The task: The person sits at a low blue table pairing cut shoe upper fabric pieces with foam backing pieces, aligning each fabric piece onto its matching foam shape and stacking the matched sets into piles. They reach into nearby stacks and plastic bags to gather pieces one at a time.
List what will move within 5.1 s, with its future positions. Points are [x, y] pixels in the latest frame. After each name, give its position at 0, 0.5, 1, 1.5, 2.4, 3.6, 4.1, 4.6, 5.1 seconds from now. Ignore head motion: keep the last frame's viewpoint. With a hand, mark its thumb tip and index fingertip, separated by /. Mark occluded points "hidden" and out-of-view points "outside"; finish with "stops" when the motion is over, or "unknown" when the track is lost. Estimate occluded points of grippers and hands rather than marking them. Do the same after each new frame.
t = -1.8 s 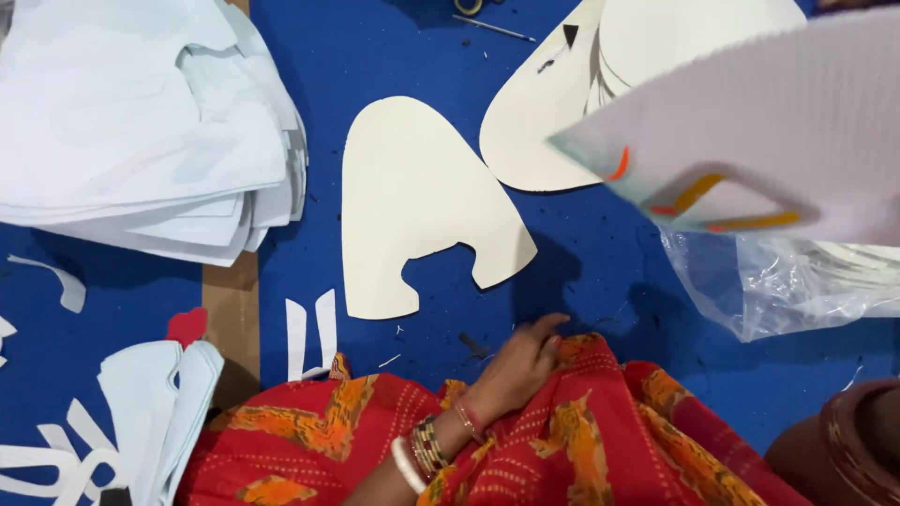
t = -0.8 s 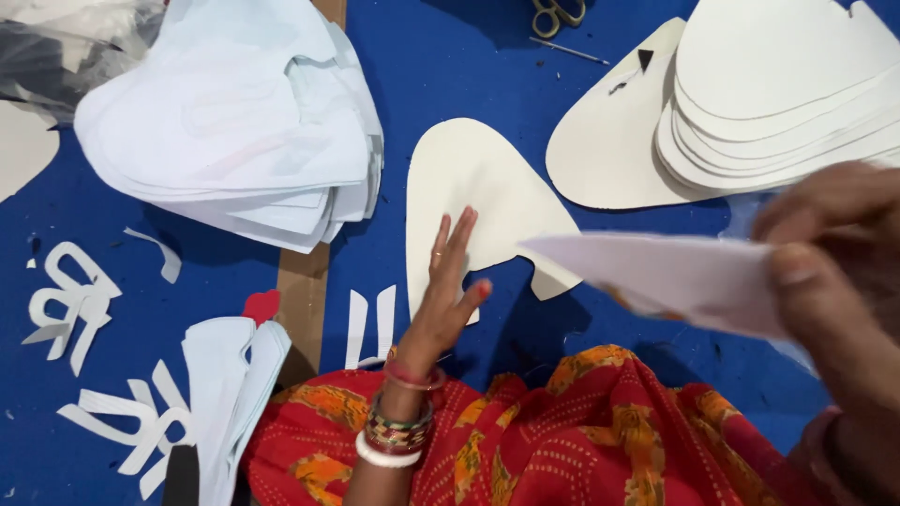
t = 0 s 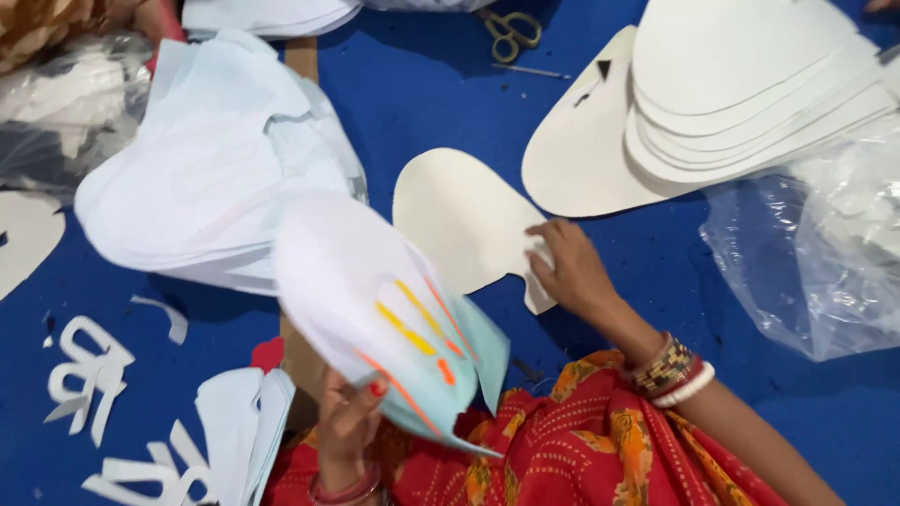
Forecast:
white and mint shoe upper with orange and yellow stripes: [382, 320] [364, 346] [368, 343] [394, 307] [367, 310] [479, 241] stops
cream foam backing piece: [464, 222] [460, 246] [460, 246] [460, 246] [486, 244] hidden hidden hidden hidden
cream foam piece with black triangle mark: [588, 141] [589, 152] [750, 297] [775, 367] stops
left hand: [379, 385]/[372, 344] [366, 385]/[365, 355] [372, 388]/[373, 358] [398, 394]/[402, 344] [383, 396]/[384, 337] [453, 290]/[421, 253] [455, 288]/[421, 251] [453, 289]/[413, 242] [442, 324]/[429, 292]
right hand: [526, 264]/[525, 241] [647, 218]/[636, 202] outside/[895, 305] unknown

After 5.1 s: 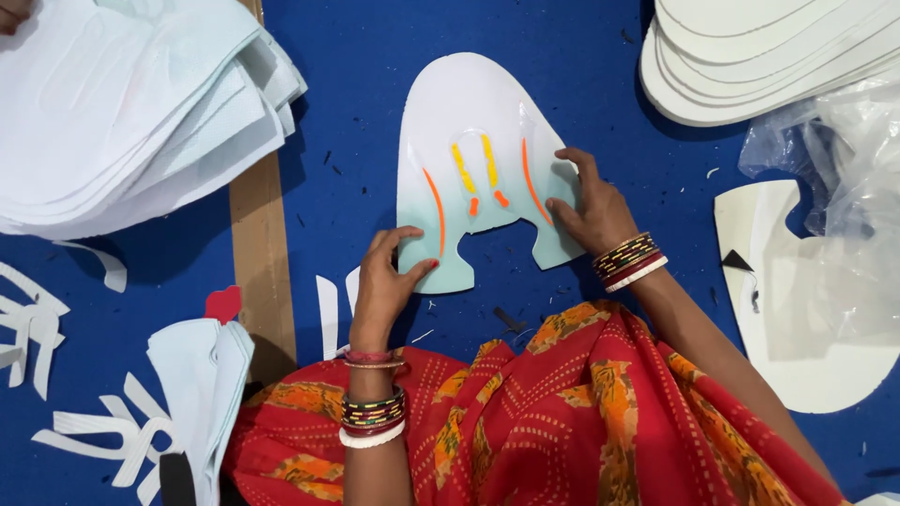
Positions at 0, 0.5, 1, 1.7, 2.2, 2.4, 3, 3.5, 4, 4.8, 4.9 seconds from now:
cream foam backing piece: hidden hidden outside outside outside outside [700, 70] [467, 171] [506, 160] [485, 227] [485, 227]
small bundle of pale blue shoe uppers: [200, 396] [200, 396] [200, 396] [200, 396] [200, 396] [200, 396] [200, 396] [200, 396] [200, 396] [251, 375] [251, 396]
left hand: [436, 266]/[418, 230] [442, 254]/[420, 219] [496, 200]/[455, 150] [517, 217]/[440, 160] [489, 221]/[436, 170] [451, 250]/[430, 212] [501, 252]/[426, 180] [424, 220]/[404, 214] [451, 215]/[397, 192] outside/[259, 490] outside/[260, 498]
right hand: [548, 206]/[565, 153] [545, 199]/[564, 168] [536, 171]/[563, 114] [456, 99]/[481, 30] [653, 155]/[671, 122] [722, 30]/[730, 15] [888, 126]/[884, 99] [518, 169]/[532, 100] [499, 187]/[499, 134] [385, 259]/[362, 227] [344, 355]/[319, 328]

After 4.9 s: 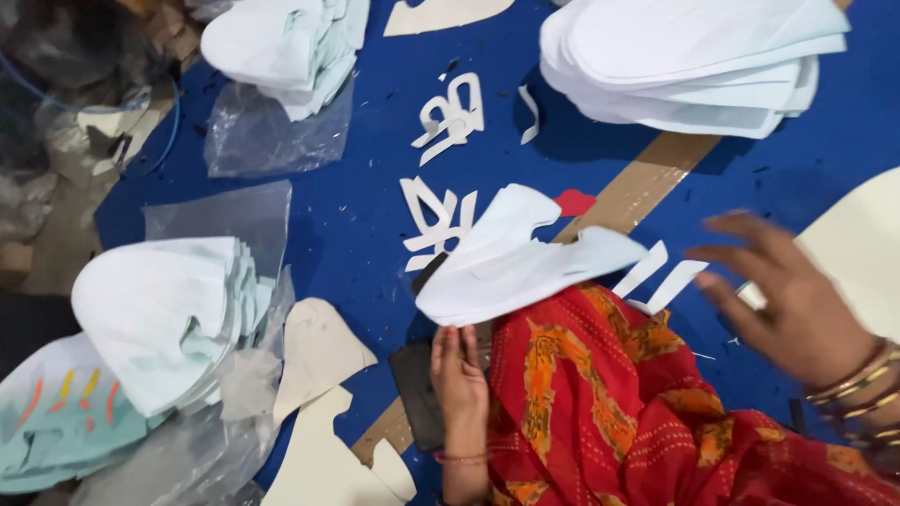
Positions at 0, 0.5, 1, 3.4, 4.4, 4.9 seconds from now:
small bundle of pale blue shoe uppers: [513, 263] [523, 258] [557, 294] hidden [507, 274] [507, 274]
white and mint shoe upper with orange and yellow stripes: hidden hidden [564, 290] outside outside outside
left hand: [449, 334]/[450, 323] [451, 324]/[450, 312] [550, 357]/[544, 347] unknown
right hand: [701, 285]/[700, 255] [562, 353]/[551, 330] [567, 360]/[566, 325] outside outside outside

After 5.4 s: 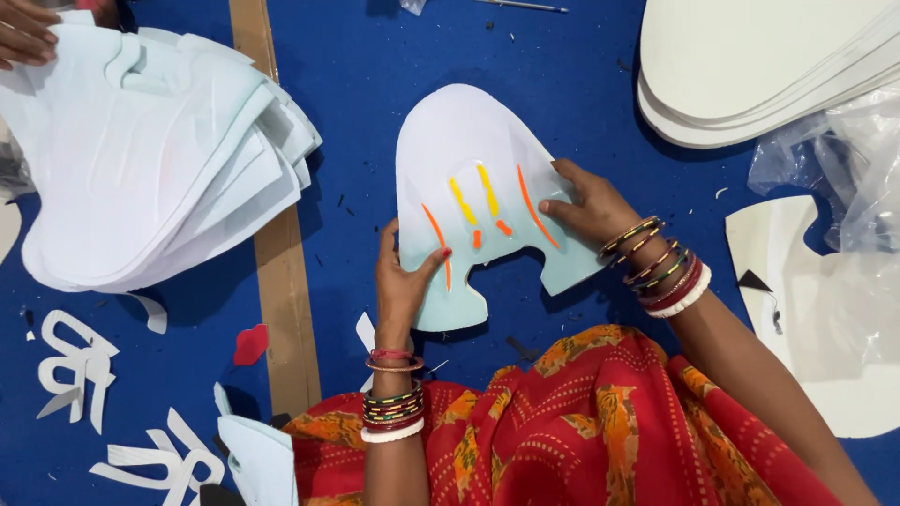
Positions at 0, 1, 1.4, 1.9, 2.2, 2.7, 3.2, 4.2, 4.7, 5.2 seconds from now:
cream foam backing piece: hidden hidden hidden hidden hidden hidden outside outside outside [738, 253]
left hand: [448, 253]/[407, 219] [454, 251]/[412, 219] [454, 251]/[411, 217] [453, 250]/[410, 218] [454, 250]/[409, 217] [461, 294]/[435, 259] [427, 287]/[403, 291] [505, 224]/[429, 176] [459, 237]/[419, 204] [628, 347]/[547, 252]
right hand: [540, 206]/[556, 161] [542, 207]/[554, 164] [542, 209]/[556, 159] [538, 211]/[555, 153] [550, 205]/[569, 154] [486, 211]/[483, 161] [484, 217]/[482, 165] [516, 196]/[548, 134] [685, 112]/[693, 94] [717, 176]/[705, 160]

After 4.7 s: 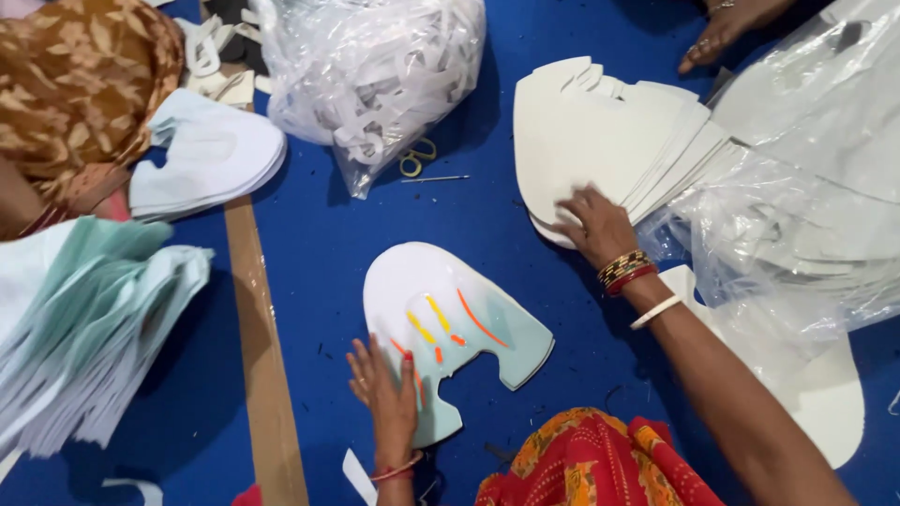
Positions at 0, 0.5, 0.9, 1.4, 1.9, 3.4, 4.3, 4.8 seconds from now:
cream foam backing piece: [591, 148] [516, 294] [383, 341] [419, 325] [472, 310] stops
white and mint shoe upper with orange and yellow stripes: hidden hidden hidden hidden hidden outside [200, 373] [253, 162]
left hand: [412, 356]/[374, 335] [550, 410]/[461, 343] [379, 392]/[366, 379] [412, 412]/[362, 392] outside outside unknown
right hand: [559, 224]/[561, 212] [549, 263]/[546, 255] [483, 302]/[487, 252] [484, 313]/[496, 281] [416, 344]/[411, 318] outside [214, 230]/[224, 231] [301, 92]/[310, 92]

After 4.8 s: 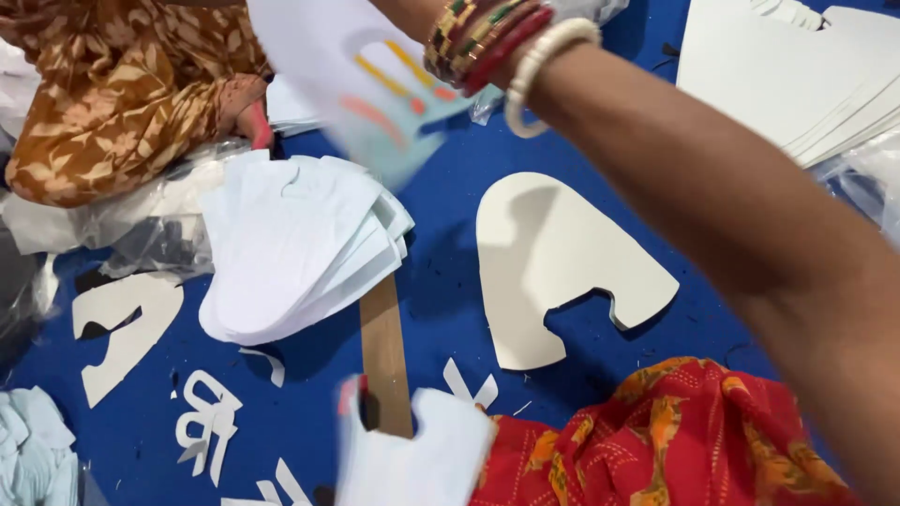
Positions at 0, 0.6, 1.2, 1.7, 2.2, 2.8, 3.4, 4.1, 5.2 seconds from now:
white and mint shoe upper with orange and yellow stripes: [366, 70] [527, 293] [526, 308] [528, 258] [527, 256] [526, 257] [525, 259] [522, 256] [530, 254]
right hand: [419, 1]/[427, 2] [609, 220]/[613, 147] [593, 316]/[568, 308] [590, 265]/[591, 235] [586, 266]/[588, 236] [584, 267]/[589, 237] [585, 271]/[585, 237] [583, 284]/[582, 235] [553, 271]/[559, 225]

